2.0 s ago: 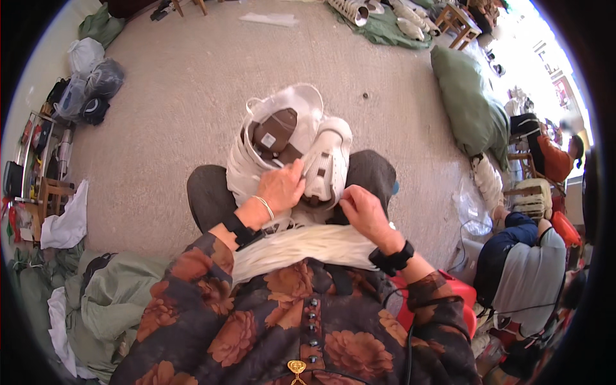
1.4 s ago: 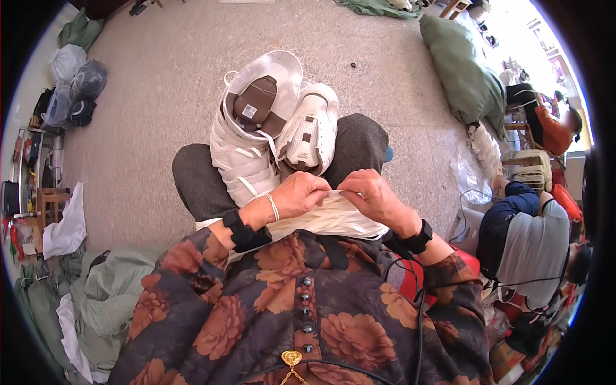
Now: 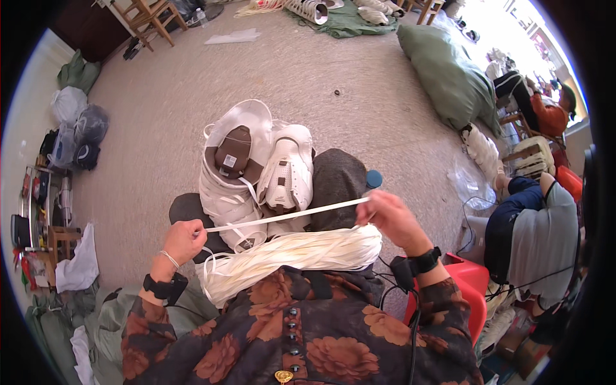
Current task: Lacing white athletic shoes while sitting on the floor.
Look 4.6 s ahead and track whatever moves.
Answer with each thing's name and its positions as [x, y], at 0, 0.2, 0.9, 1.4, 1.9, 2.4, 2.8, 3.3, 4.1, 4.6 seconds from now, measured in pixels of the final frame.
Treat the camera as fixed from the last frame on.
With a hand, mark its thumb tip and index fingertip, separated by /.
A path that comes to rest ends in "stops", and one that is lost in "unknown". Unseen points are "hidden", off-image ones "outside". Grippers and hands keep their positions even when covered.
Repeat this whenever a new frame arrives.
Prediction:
flat white shoelace: [287, 216] [307, 212] [321, 224] [319, 222] [318, 222] [315, 219] [263, 166] [308, 188] [324, 208] [333, 196]
left hand: [204, 229]/[198, 233] [204, 244]/[200, 246] [302, 190]/[295, 181] [304, 191]/[299, 180] [298, 190]/[298, 181] [299, 179]/[296, 180] [220, 163]/[233, 163] [264, 213]/[269, 220] [294, 210]/[294, 210] [282, 205]/[282, 209]
right hand: [372, 197]/[369, 213] [414, 169]/[410, 182] [319, 184]/[312, 182] [309, 171]/[309, 171] [304, 169]/[307, 169] [304, 185]/[311, 182] [299, 181]/[300, 175] [364, 164]/[358, 154] [349, 186]/[341, 172] [397, 181]/[398, 183]

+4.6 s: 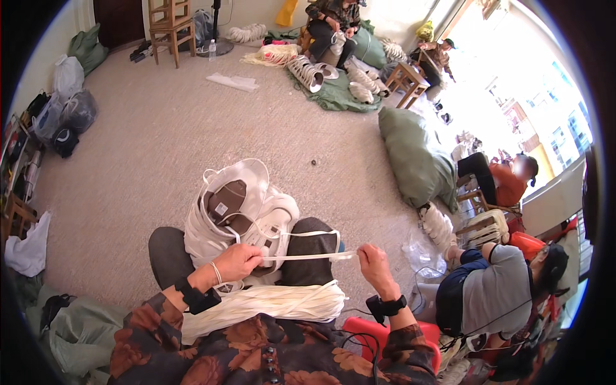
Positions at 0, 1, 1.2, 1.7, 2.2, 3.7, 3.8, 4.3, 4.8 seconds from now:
white shoe upper with brown tongue patches: [269, 228] [270, 234] [269, 238] [269, 237] [268, 237] stops
flat white shoelace: [306, 257] [318, 231] [318, 233] [319, 232] [319, 231] [313, 228] [314, 229] [262, 208] [296, 233]
left hand: [262, 260]/[260, 263] [263, 225]/[263, 223] [266, 229]/[265, 226] [269, 230]/[266, 226] [270, 230]/[266, 226] [254, 226]/[255, 221] [247, 227]/[251, 221] [241, 193]/[247, 191] [260, 217]/[259, 217]
right hand: [361, 250]/[361, 252] [291, 232]/[292, 236] [284, 232]/[287, 236] [283, 231]/[286, 234] [283, 231]/[286, 236] [278, 234]/[281, 229] [276, 234]/[278, 229] [274, 217]/[274, 217] [330, 211]/[329, 212]

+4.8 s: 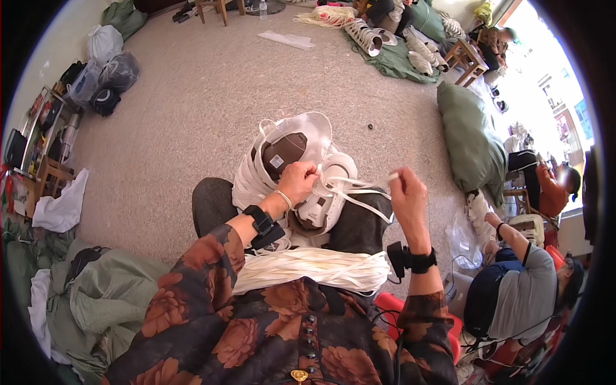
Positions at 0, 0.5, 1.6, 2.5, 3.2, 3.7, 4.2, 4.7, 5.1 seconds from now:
flat white shoelace: [356, 196] [367, 196] [367, 197] [339, 193] [338, 191] [346, 195] [352, 194] [321, 214] [313, 185]
left hand: [319, 174]/[318, 174] [323, 181]/[320, 179] [314, 182]/[316, 174] [315, 183]/[312, 180] [310, 210]/[309, 205] [286, 202]/[293, 199] [300, 200]/[304, 197] [329, 206]/[314, 174] [340, 228]/[337, 205]
right hand: [396, 178]/[394, 178] [334, 207]/[330, 199] [331, 202]/[332, 193] [322, 259]/[321, 264] [356, 194]/[353, 191] [304, 206]/[299, 203] [322, 207]/[315, 201] [254, 316]/[244, 312] [346, 229]/[331, 224]

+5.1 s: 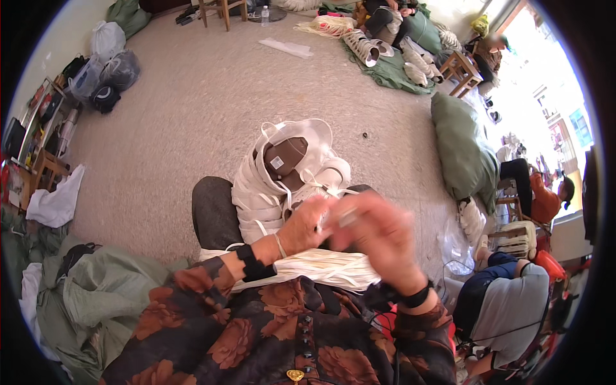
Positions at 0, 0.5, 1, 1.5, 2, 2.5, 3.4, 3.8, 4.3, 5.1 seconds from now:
white shoe upper with brown tongue patches: [326, 181] [318, 196] [316, 195] [321, 193] [318, 197] [321, 194] [321, 194] [318, 192] [318, 197] [319, 199]
flat white shoelace: [314, 183] [320, 196] [321, 197] [311, 188] [310, 215] [308, 209] [324, 199] [320, 203] [326, 207] [308, 207]
left hand: [337, 227]/[335, 205] [332, 234]/[329, 232] [331, 228]/[326, 226] [319, 228]/[316, 242] [310, 269]/[303, 285] [309, 260]/[304, 276] [325, 228]/[319, 235] [321, 232]/[315, 238] [318, 235]/[313, 249] [314, 252]/[305, 250]
right hand: [347, 218]/[334, 213] [333, 182]/[331, 179] [310, 163]/[314, 165] [336, 185]/[335, 186] [335, 197]/[337, 193] [351, 197]/[349, 194] [349, 195]/[347, 190] [338, 195]/[340, 196] [330, 176]/[337, 164] [333, 198]/[335, 194]

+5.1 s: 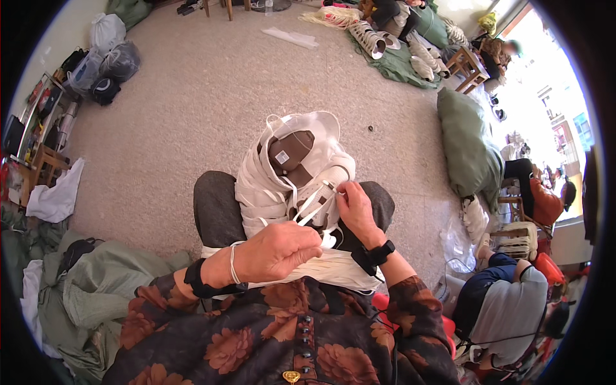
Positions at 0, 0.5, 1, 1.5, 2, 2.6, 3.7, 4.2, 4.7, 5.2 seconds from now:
flat white shoelace: [314, 205] [312, 216] [311, 216] [312, 207] [306, 202] [319, 213] [345, 222] [335, 223] [333, 222] [324, 233]
left hand: [321, 256]/[311, 253] [310, 244]/[303, 244] [302, 239]/[296, 245] [298, 224]/[294, 238] [287, 224]/[284, 238] [302, 245]/[300, 262] [357, 289]/[352, 286] [365, 295]/[359, 290] [362, 290]/[354, 286] [286, 219]/[282, 210]
right hand: [338, 195]/[340, 190] [328, 179]/[330, 177] [329, 180]/[331, 181] [338, 194]/[342, 193] [335, 197]/[340, 192] [337, 202]/[339, 189] [333, 230]/[327, 223] [338, 204]/[330, 204] [341, 207]/[331, 208] [341, 210]/[333, 209]

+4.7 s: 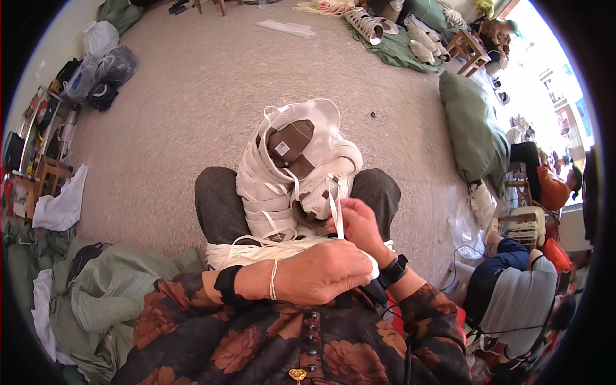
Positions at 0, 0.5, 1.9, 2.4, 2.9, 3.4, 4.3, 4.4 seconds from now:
white shoe upper with brown tongue patches: [326, 187] [326, 187] [326, 187] [326, 187] [326, 187] [331, 177] stops
flat white shoelace: [337, 214] [328, 225] [353, 190] [331, 183] [310, 183] [306, 184] stops
left hand: [367, 284]/[359, 280] [289, 212]/[283, 203] [259, 164]/[259, 173] [149, 154]/[151, 160] [173, 163]/[178, 163] [333, 206]/[333, 197] [329, 193]/[339, 189] [329, 192]/[339, 189]
right hand: [345, 197]/[335, 198] [345, 200]/[338, 199] [473, 248]/[466, 261] [480, 264]/[476, 264] [367, 211]/[364, 213] [347, 192]/[348, 193] stops

